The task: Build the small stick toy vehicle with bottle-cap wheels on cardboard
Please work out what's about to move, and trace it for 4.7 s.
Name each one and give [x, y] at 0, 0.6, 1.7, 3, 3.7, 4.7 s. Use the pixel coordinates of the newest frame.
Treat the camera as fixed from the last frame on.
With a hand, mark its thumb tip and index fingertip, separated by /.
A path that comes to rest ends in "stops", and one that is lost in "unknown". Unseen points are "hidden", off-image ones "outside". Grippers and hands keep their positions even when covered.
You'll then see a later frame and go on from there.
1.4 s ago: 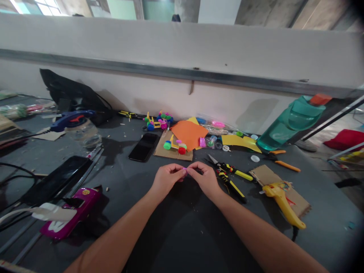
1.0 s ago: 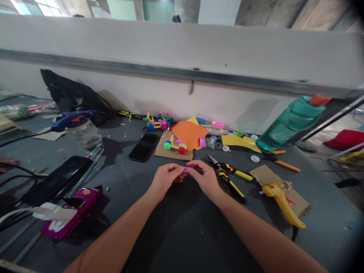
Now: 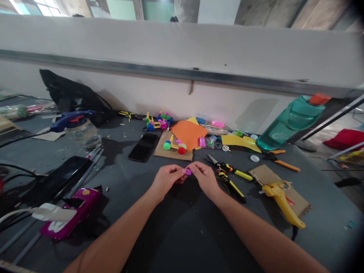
right hand: [190, 167]/[187, 169] [187, 173]/[185, 169] [187, 172]/[186, 168] [187, 172]/[187, 168] [185, 174]/[185, 170] [189, 169]/[188, 169]

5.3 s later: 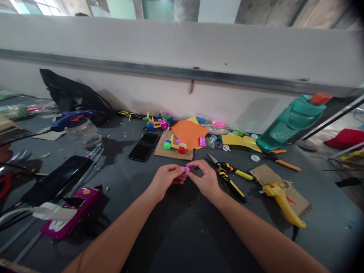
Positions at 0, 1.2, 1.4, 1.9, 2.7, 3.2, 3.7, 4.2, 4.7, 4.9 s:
left hand: [186, 168]/[187, 171] [186, 169]/[187, 172] [186, 169]/[186, 169] [186, 169]/[185, 170] [186, 171]/[185, 175] [187, 173]/[185, 176] [187, 175]/[186, 177] [184, 167]/[184, 168] [183, 170]/[184, 171] [183, 170]/[184, 171]
right hand: [188, 171]/[188, 167] [187, 172]/[186, 168] [189, 170]/[187, 169] [188, 173]/[185, 170] [187, 175]/[183, 171] [188, 175]/[185, 175] [189, 177]/[188, 178] [201, 156]/[198, 151] [209, 133]/[208, 133] [206, 138]/[204, 136]

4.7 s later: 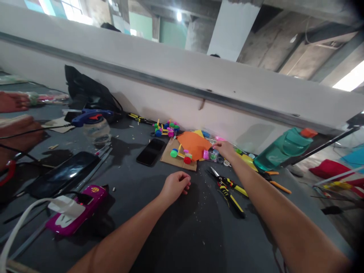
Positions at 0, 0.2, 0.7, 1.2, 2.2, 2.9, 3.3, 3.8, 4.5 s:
small purple clay piece: hidden hidden hidden [190, 177] [194, 177] [194, 180] [196, 182] stops
left hand: [190, 179]/[190, 180] [190, 179]/[191, 180] [190, 179]/[191, 180] [192, 175]/[188, 176] [194, 176]/[194, 178] [196, 179]/[195, 183] stops
right hand: [214, 147]/[213, 147] [211, 151]/[209, 149] [200, 155]/[202, 151] [203, 173]/[199, 164] [202, 184]/[194, 171] [203, 179]/[207, 183] [201, 180]/[198, 178] [200, 179]/[197, 181] [197, 185]/[196, 179]

